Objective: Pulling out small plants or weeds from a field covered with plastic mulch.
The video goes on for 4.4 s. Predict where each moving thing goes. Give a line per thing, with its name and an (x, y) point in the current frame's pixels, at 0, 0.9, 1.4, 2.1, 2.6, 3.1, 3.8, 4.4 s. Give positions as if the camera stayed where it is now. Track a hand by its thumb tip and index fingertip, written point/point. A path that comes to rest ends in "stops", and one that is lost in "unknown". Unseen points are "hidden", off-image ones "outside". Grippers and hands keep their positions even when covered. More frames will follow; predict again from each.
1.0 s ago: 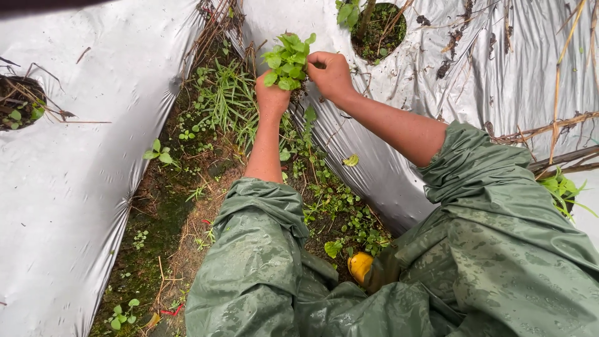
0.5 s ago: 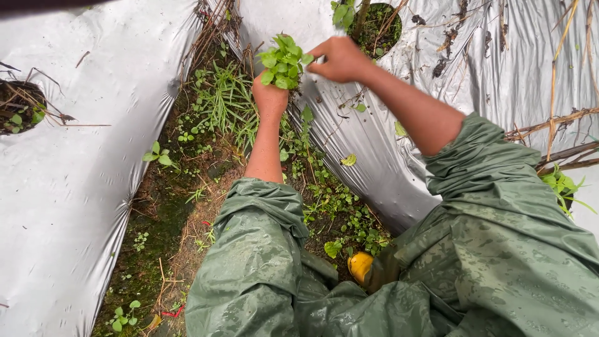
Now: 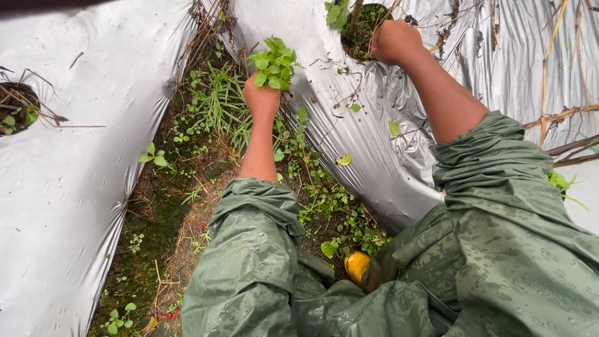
bunch of green leafy weeds: (272, 66) (266, 67) (266, 65) (277, 63) (268, 64) (272, 66) (297, 66) (240, 82)
small broad-leaved weed: (337, 14) (337, 14) (318, 31) (293, 54) hidden hidden hidden hidden
left hand: (275, 78)/(277, 79) (269, 82)/(271, 84) (269, 82)/(270, 80) (283, 78)/(279, 82) (274, 81)/(271, 75) (274, 84)/(275, 85) (298, 84)/(291, 83) (246, 95)/(237, 91)
right hand: (388, 49)/(377, 57) (352, 20)/(350, 17) (369, 0)/(368, 5) (298, 74)/(298, 77) (319, 52)/(311, 51) (339, 36)/(343, 34) (321, 35)/(319, 36) (330, 16)/(333, 7)

